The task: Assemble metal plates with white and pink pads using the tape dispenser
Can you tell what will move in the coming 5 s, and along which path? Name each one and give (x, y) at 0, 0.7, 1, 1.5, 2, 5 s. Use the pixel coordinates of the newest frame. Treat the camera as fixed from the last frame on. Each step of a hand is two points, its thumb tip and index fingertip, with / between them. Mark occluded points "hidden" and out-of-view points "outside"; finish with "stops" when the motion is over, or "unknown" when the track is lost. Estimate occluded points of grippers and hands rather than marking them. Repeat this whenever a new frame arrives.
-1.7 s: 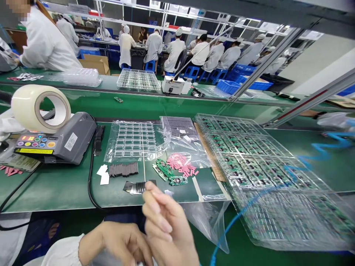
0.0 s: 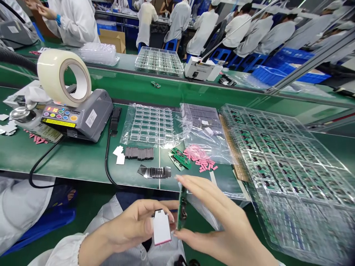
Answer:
green circuit board: (181, 208) (165, 225) (163, 223) (166, 224) (167, 228) (145, 237)
left hand: (155, 225)/(172, 219) (159, 224)/(174, 234) (159, 227)/(175, 234) (160, 228)/(179, 231) (158, 239)/(182, 242) (171, 249)/(164, 229)
right hand: (175, 225)/(180, 178) (158, 245)/(155, 191) (156, 253)/(154, 191) (160, 261)/(159, 189) outside/(161, 193) (168, 234)/(167, 234)

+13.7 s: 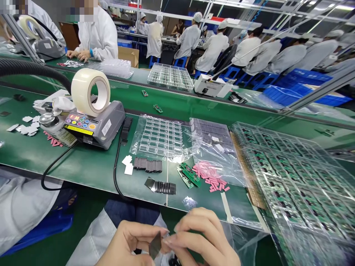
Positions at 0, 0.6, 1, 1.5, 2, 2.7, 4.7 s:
thin dark rectangular plate: (155, 245) (157, 258) (164, 252) (159, 240) (158, 213) hidden (106, 185)
left hand: (160, 265)/(168, 234) outside/(167, 240) outside/(175, 239) (159, 253)/(167, 228) (164, 234)/(158, 189) (167, 219)/(166, 181) (67, 222)/(75, 207)
right hand: (174, 228)/(173, 242) (169, 237)/(166, 247) (172, 242)/(169, 250) (187, 244)/(183, 254) (191, 211)/(186, 203) unknown

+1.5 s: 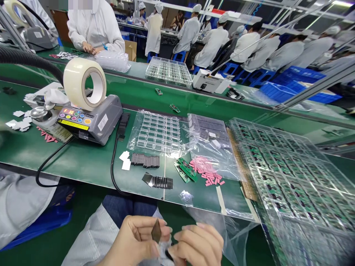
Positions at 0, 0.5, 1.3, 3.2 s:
thin dark rectangular plate: (156, 232) (155, 207) hidden (104, 180)
left hand: (157, 245)/(165, 221) (162, 226)/(156, 184) (165, 212)/(164, 175) (65, 217)/(73, 202)
right hand: (184, 236)/(180, 244) (188, 204)/(184, 196) unknown

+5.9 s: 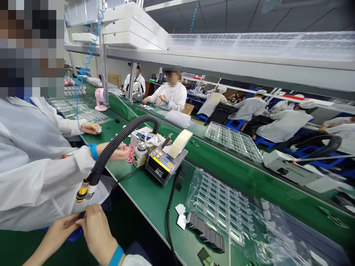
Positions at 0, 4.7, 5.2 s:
clear plastic frame: hidden (128, 260) outside
left hand: (83, 221)/(84, 217) (118, 249)/(131, 244) outside

